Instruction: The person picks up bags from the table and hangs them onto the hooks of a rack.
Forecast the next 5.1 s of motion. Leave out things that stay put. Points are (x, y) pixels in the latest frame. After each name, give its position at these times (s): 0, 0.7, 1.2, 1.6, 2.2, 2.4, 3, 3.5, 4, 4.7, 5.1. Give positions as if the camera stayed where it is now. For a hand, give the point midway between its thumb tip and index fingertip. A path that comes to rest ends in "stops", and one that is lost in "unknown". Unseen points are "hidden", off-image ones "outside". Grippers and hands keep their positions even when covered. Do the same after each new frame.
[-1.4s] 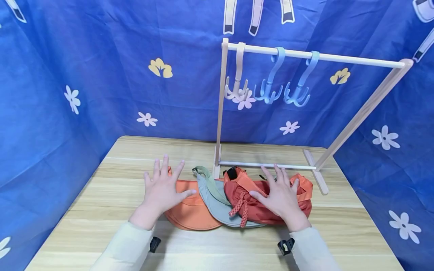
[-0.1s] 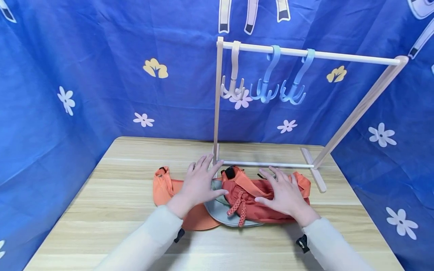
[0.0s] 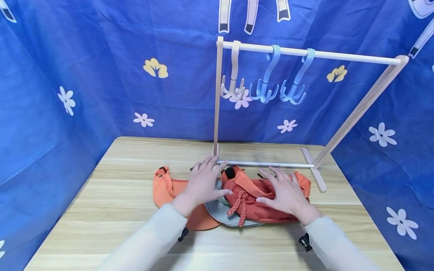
dark red waist bag with orange strap: (262, 206) (262, 206) (262, 206) (262, 206) (269, 204) (269, 205) (269, 205) (270, 205) (273, 204) (276, 203) (278, 204)
left hand: (219, 177) (239, 183) (250, 188) (252, 188) (254, 194) (254, 196) (257, 194) (259, 188) (260, 178) (264, 154) (268, 138)
right hand: (248, 185) (255, 189) (259, 192) (263, 192) (267, 195) (268, 194) (274, 193) (277, 187) (281, 177) (285, 152) (289, 138)

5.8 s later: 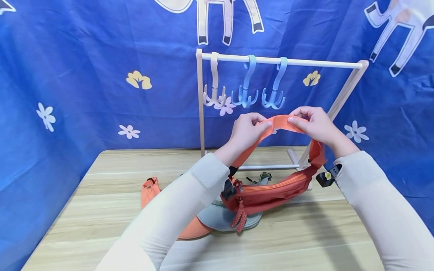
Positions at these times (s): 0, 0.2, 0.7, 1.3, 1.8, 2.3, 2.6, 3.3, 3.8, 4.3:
dark red waist bag with orange strap: (269, 195) (274, 189) (281, 173) (279, 166) (278, 169) (279, 170) (277, 170) (274, 173) stops
left hand: (260, 123) (263, 117) (266, 104) (266, 96) (263, 101) (264, 106) (264, 109) (259, 122) (241, 133) (221, 150)
right hand: (278, 119) (281, 111) (285, 94) (281, 83) (277, 90) (278, 96) (279, 98) (285, 105) (294, 115) (290, 135)

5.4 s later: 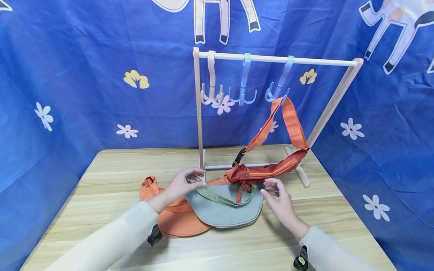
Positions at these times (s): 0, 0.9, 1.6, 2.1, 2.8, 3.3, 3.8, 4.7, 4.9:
gray-green crescent bag: (226, 205) (226, 205) (226, 205) (214, 205) (209, 209) (202, 213) (194, 219) hidden hidden
left hand: (194, 179) (188, 180) (192, 183) (190, 186) (184, 189) (184, 190) (180, 192) (177, 188) (179, 188)
right hand: (252, 187) (213, 199) (204, 194) (203, 197) (202, 198) (201, 198) (201, 198) (193, 184) (191, 183)

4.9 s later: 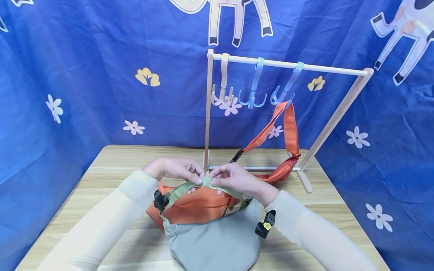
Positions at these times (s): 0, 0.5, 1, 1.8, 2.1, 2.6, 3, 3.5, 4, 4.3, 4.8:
gray-green crescent bag: (214, 242) (217, 244) (217, 245) (211, 231) (214, 218) (227, 198) (245, 186) (250, 185) (249, 189) (250, 192) (249, 193)
left hand: (187, 187) (181, 185) (173, 175) (192, 145) (203, 127) (220, 108) (227, 100) (231, 92) (230, 96) (232, 102) (235, 108)
right hand: (198, 182) (195, 180) (204, 173) (219, 144) (227, 128) (244, 108) (254, 96) (256, 88) (252, 93) (252, 98) (253, 103)

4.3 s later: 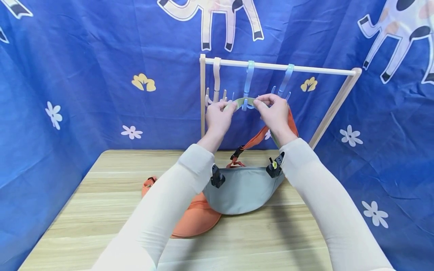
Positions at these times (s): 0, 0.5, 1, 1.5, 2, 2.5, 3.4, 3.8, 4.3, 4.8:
left hand: (225, 104) (229, 109) (230, 117) (218, 117) (201, 124) (183, 142) (160, 170) (153, 179) (150, 187) (151, 192)
right hand: (244, 100) (246, 105) (248, 107) (252, 108) (250, 116) (234, 134) (191, 174) (174, 186) (163, 195) (162, 197)

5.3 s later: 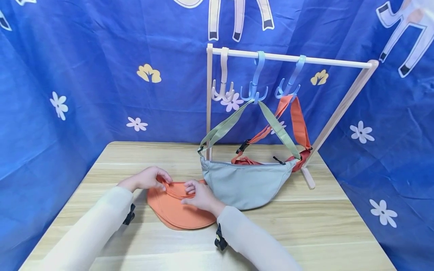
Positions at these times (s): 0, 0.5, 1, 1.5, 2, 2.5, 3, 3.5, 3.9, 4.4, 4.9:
orange crescent bag: (180, 206) (178, 207) (177, 209) (176, 217) (171, 221) (165, 230) (152, 241) (133, 262) hidden hidden hidden
left hand: (156, 187) (154, 188) (150, 188) (144, 192) (139, 195) (133, 191) (131, 189) (124, 187) (121, 186) (117, 183) (112, 179)
right hand: (170, 194) (174, 200) (171, 200) (167, 201) (160, 197) (154, 192) (146, 190) (137, 187) (138, 186) (131, 188) (125, 184)

